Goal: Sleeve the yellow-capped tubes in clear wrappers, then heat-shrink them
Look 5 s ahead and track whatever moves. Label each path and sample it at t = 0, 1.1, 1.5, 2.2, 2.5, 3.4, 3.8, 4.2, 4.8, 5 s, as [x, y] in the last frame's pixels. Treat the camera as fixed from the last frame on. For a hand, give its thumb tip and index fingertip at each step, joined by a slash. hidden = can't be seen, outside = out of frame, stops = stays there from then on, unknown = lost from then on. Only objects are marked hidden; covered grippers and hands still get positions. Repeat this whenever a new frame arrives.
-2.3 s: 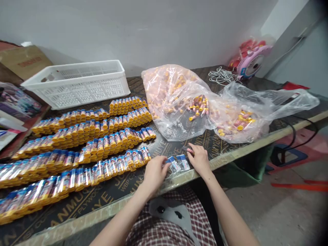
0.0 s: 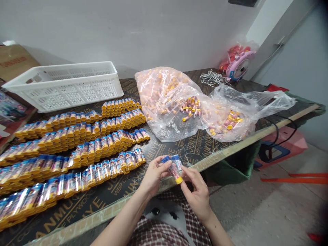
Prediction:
yellow-capped tube: [175, 174] [179, 187] [175, 182] [106, 165] hidden hidden hidden hidden hidden hidden
clear wrapper with blue band: [169, 165] [178, 181] [176, 177] [106, 163] hidden hidden hidden hidden hidden hidden
yellow-capped tube: hidden hidden hidden hidden hidden hidden hidden hidden [194, 153] [190, 161]
clear wrapper with blue band: hidden hidden hidden [170, 165] [170, 165] [170, 165] [170, 165] [172, 165] [164, 154] [162, 155]
left hand: [174, 162]/[173, 158] [183, 179]/[182, 178] [178, 175]/[178, 176] [119, 155]/[110, 153] [164, 162]/[165, 158] [170, 160]/[172, 162] [171, 161]/[171, 163] [170, 160]/[173, 160] [167, 154]/[164, 154] [165, 155]/[162, 155]
right hand: [183, 181]/[181, 167] [183, 195]/[183, 165] [177, 191]/[179, 162] [184, 151]/[185, 143] [181, 124]/[184, 117] [187, 108]/[193, 105] [184, 123]/[186, 120] [180, 149]/[182, 144] [196, 158]/[196, 152] [196, 172]/[195, 165]

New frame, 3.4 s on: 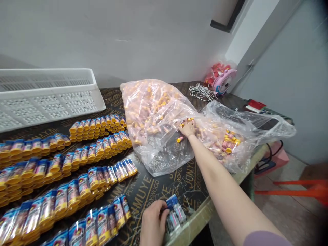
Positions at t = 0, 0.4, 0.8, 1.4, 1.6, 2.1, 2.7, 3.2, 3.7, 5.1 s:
yellow-capped tube: hidden hidden hidden [201, 212] [200, 234] outside outside outside outside hidden
clear wrapper with blue band: [170, 216] [170, 216] [168, 218] [157, 209] [155, 218] [163, 236] outside outside outside hidden
yellow-capped tube: hidden hidden hidden [176, 206] [176, 206] [176, 206] [176, 206] [176, 206] [176, 206] [186, 205]
yellow-capped tube: hidden hidden [190, 211] [192, 227] stops
left hand: [165, 209]/[168, 211] [167, 211]/[167, 214] [165, 210]/[169, 208] [161, 211]/[157, 205] [160, 221]/[155, 212] [155, 226]/[155, 226] outside outside outside [164, 213]/[165, 210]
right hand: [180, 126]/[186, 122] [178, 146]/[181, 142] [177, 188]/[180, 179] [205, 221]/[204, 208] outside/[209, 245] outside outside outside outside/[186, 231] [188, 201]/[190, 187]

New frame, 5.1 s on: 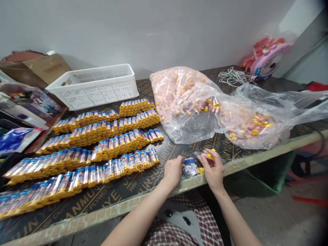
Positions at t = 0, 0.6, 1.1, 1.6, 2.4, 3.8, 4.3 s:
yellow-capped tube: [201, 158] [206, 168] [195, 174] [189, 188] [186, 193] hidden hidden
clear wrapper with blue band: [184, 166] [179, 159] [183, 164] [186, 181] [185, 188] hidden hidden
yellow-capped tube: [201, 159] [201, 159] [201, 159] [201, 159] [201, 159] [200, 158] [211, 166]
left hand: [183, 165]/[183, 165] [184, 160]/[179, 158] [177, 156]/[177, 162] [189, 178]/[188, 180] [190, 182]/[188, 183] [181, 165]/[180, 165] [183, 161]/[180, 162]
right hand: [203, 157]/[206, 150] [211, 182]/[212, 171] [202, 187]/[199, 175] [194, 196]/[195, 170] [190, 201]/[192, 171] [201, 160]/[200, 157] [211, 170]/[209, 164]

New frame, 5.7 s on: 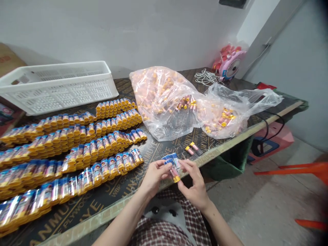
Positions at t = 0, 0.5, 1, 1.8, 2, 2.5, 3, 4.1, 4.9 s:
yellow-capped tube: [174, 174] [176, 183] [171, 183] [91, 167] hidden hidden hidden hidden hidden
clear wrapper with blue band: [171, 167] [174, 177] [170, 177] [91, 163] hidden hidden hidden hidden hidden
yellow-capped tube: [191, 152] [191, 152] [191, 152] [191, 152] [191, 152] [187, 151] [191, 149] [171, 168] [173, 182]
clear wrapper with blue band: hidden hidden hidden hidden hidden [168, 162] [167, 158] [164, 159] [171, 176]
left hand: [173, 164]/[174, 163] [177, 173]/[177, 172] [174, 173]/[172, 174] [107, 155]/[98, 156] [139, 152]/[138, 155] [166, 159]/[164, 159] [166, 157]/[165, 157] [164, 154]/[165, 152] [176, 173]/[173, 173]
right hand: [181, 179]/[179, 161] [180, 191]/[176, 164] [176, 189]/[172, 163] [184, 150]/[188, 144] [185, 150]/[187, 143] [184, 151]/[182, 147] [189, 152]/[185, 145] [180, 176]/[174, 168] [178, 190]/[175, 163]

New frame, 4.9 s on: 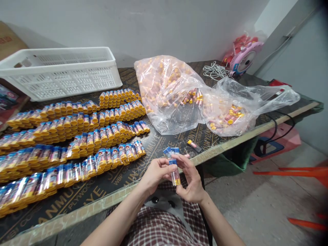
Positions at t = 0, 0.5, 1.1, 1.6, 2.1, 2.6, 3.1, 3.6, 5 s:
yellow-capped tube: [175, 176] [172, 175] [82, 165] hidden hidden hidden hidden hidden hidden
clear wrapper with blue band: [174, 170] [171, 170] [85, 160] hidden hidden hidden hidden hidden hidden
yellow-capped tube: [194, 146] [194, 146] [189, 146] [189, 145] [201, 142] [191, 150] [185, 158] [176, 167] [93, 162]
clear wrapper with blue band: hidden hidden [171, 154] [168, 154] [168, 153] [165, 148] [170, 151] [171, 159] [100, 156]
left hand: [179, 167]/[175, 168] [177, 167]/[173, 168] [94, 154]/[87, 155] [167, 153]/[164, 151] [166, 152]/[164, 153] [168, 147]/[167, 148] [165, 144]/[163, 149] [175, 157]/[175, 155] [112, 156]/[105, 152]
right hand: [179, 184]/[179, 157] [176, 183]/[178, 156] [187, 146]/[188, 143] [184, 145]/[186, 137] [195, 140]/[198, 138] [195, 160]/[195, 153] [189, 169]/[188, 160] [182, 173]/[184, 156] [183, 149]/[185, 138]

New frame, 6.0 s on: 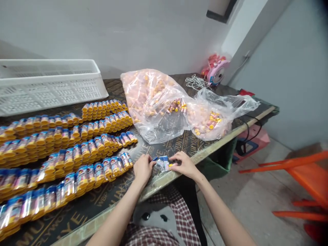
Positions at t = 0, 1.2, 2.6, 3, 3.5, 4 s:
yellow-capped tube: [174, 165] [165, 168] [163, 183] [66, 185] hidden hidden
clear wrapper with blue band: [157, 162] [154, 161] [160, 179] [61, 180] hidden hidden
left hand: [155, 162]/[152, 162] [148, 154]/[149, 159] [166, 174]/[164, 176] [79, 175]/[71, 176] [83, 168]/[83, 171] [162, 161]/[160, 161]
right hand: [170, 166]/[170, 161] [172, 176]/[169, 169] [166, 191]/[165, 163] [171, 158]/[172, 144] [172, 156]/[172, 149] [186, 130]/[186, 126]

